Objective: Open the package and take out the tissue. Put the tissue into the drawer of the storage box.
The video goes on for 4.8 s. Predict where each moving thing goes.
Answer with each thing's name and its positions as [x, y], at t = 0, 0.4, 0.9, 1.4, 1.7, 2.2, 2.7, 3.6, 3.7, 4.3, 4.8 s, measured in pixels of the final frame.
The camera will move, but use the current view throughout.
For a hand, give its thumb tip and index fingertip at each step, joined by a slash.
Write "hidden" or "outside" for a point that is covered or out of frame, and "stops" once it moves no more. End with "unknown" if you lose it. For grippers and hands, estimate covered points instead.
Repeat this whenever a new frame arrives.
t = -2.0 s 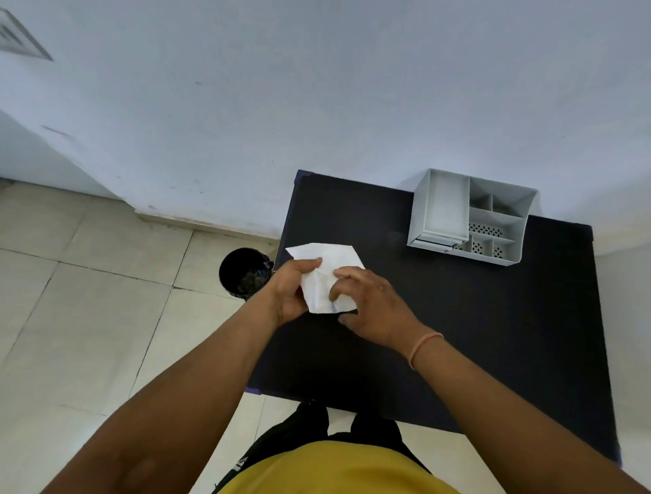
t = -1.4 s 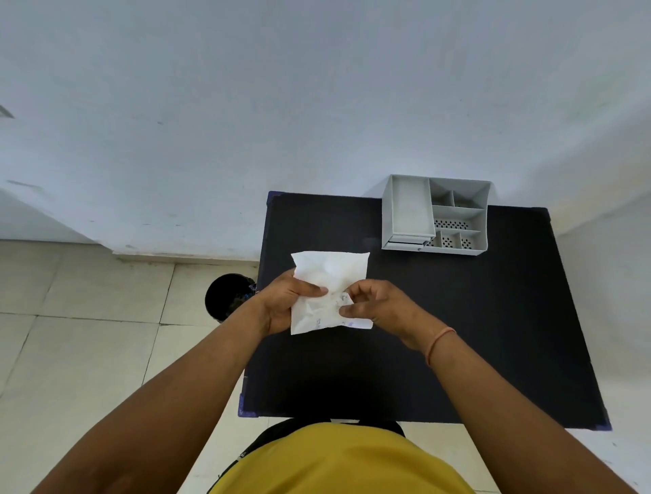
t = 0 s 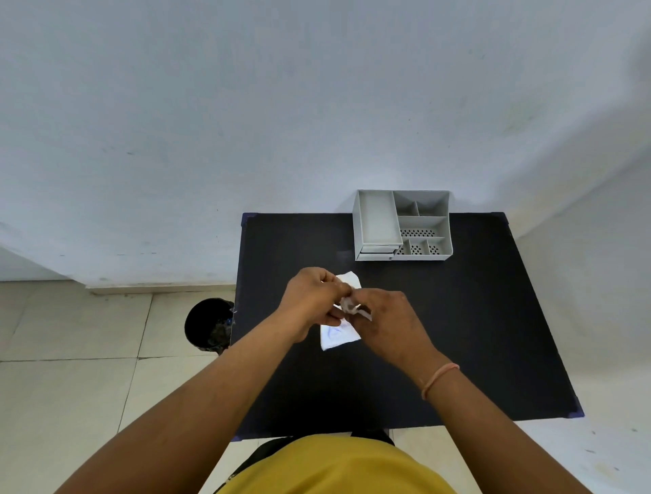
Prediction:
white paper wrapper with blue markings: [339, 321] [330, 348] [328, 340] [338, 330] [345, 338] [350, 313] [338, 350] [299, 354] stops
white tissue: hidden hidden hidden hidden hidden hidden hidden [398, 309] [395, 292] [373, 308] [402, 308]
left hand: [348, 287]/[343, 294] [335, 306]/[334, 297] [338, 297]/[341, 283] [345, 294]/[350, 283] [361, 312]/[368, 300] [316, 299]/[321, 304] [298, 320]/[308, 331] [281, 324]/[261, 322] [325, 309]/[317, 314] [368, 292]/[385, 304] [397, 299]/[396, 290]
right hand: [347, 309]/[343, 307] [339, 332]/[333, 317] [355, 320]/[338, 323] [348, 318]/[337, 305] [352, 329]/[349, 320] unknown

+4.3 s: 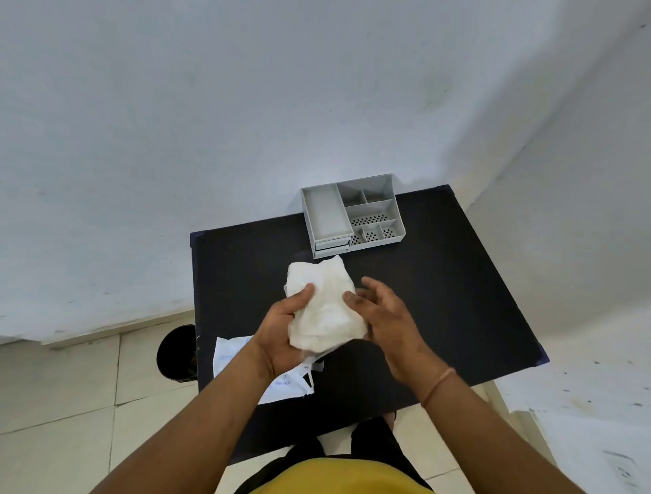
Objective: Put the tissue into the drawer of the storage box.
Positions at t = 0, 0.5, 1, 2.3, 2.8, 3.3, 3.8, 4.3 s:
white tissue: [323, 306] [354, 299] [385, 276] [386, 283] [389, 253] [387, 261] [369, 263] [350, 268]
small grey storage box drawer: [333, 244] [333, 244] [333, 244] [333, 244] [336, 241] [339, 247] [338, 251] [347, 238]
left hand: [316, 291]/[338, 299] [347, 291]/[346, 282] [377, 272]/[368, 267] [377, 286]/[373, 270] [327, 248]/[324, 248] [332, 271]/[330, 266] [332, 284]/[337, 286] [339, 276]/[337, 271]
right hand: [347, 297]/[355, 282] [375, 295]/[367, 289] [404, 281]/[396, 271] [404, 274]/[393, 267] [402, 268]/[400, 258] [395, 277]/[394, 266] [376, 280]/[374, 269] [363, 271]/[363, 268]

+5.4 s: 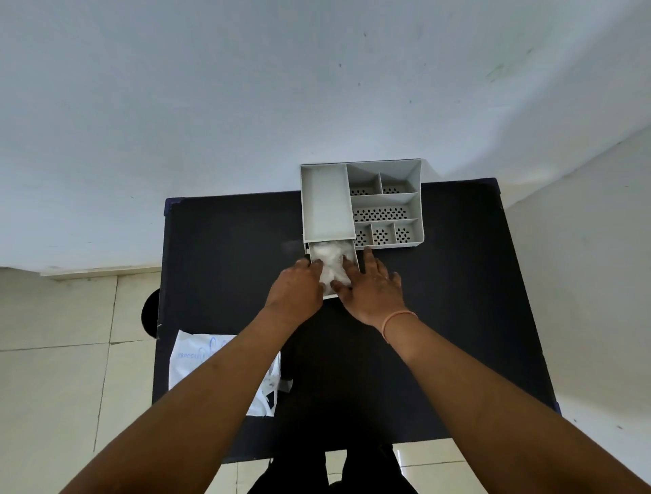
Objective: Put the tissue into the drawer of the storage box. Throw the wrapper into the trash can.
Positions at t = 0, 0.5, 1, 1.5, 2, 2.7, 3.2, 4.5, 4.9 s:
white tissue: [332, 263] [334, 257] [324, 260] [325, 257] [329, 259] [325, 250] [328, 245] [330, 242] hidden
small grey storage box drawer: [332, 270] [332, 270] [332, 270] [332, 270] [333, 264] [327, 255] [328, 248] [327, 245] [326, 242]
left hand: [322, 283]/[319, 260] [323, 279]/[325, 245] [298, 263]/[306, 245] [308, 255]/[313, 242] [328, 288]/[308, 247] [316, 267]/[311, 258] [313, 253]/[312, 248] [296, 240]/[300, 245] [299, 236]/[308, 242]
right hand: [334, 281]/[344, 256] [334, 297]/[332, 260] [344, 280]/[330, 258] [340, 282]/[325, 257] [347, 283]/[349, 263] [345, 268]/[334, 249] [346, 250]/[343, 247] [353, 242]/[349, 243] [354, 246]/[350, 243]

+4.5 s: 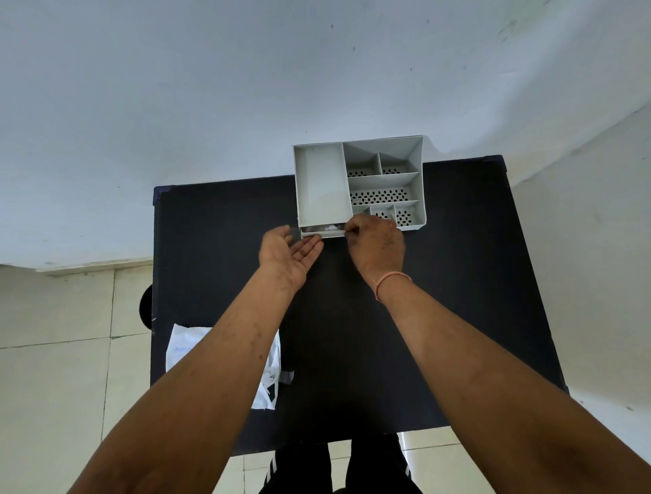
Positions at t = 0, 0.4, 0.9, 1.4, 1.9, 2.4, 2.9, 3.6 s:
white paper wrapper with blue markings: [193, 344] [193, 344] [193, 344] [203, 372] [226, 408] outside outside outside
left hand: [292, 227]/[296, 232] [294, 223]/[305, 229] [204, 325]/[210, 325] [234, 382]/[203, 363] [245, 400]/[226, 377] [140, 487]/[138, 458] outside outside
right hand: [352, 228]/[349, 229] [353, 231]/[350, 229] [248, 347]/[248, 321] [229, 363]/[228, 326] [214, 398]/[215, 388] [125, 460]/[116, 446] outside outside

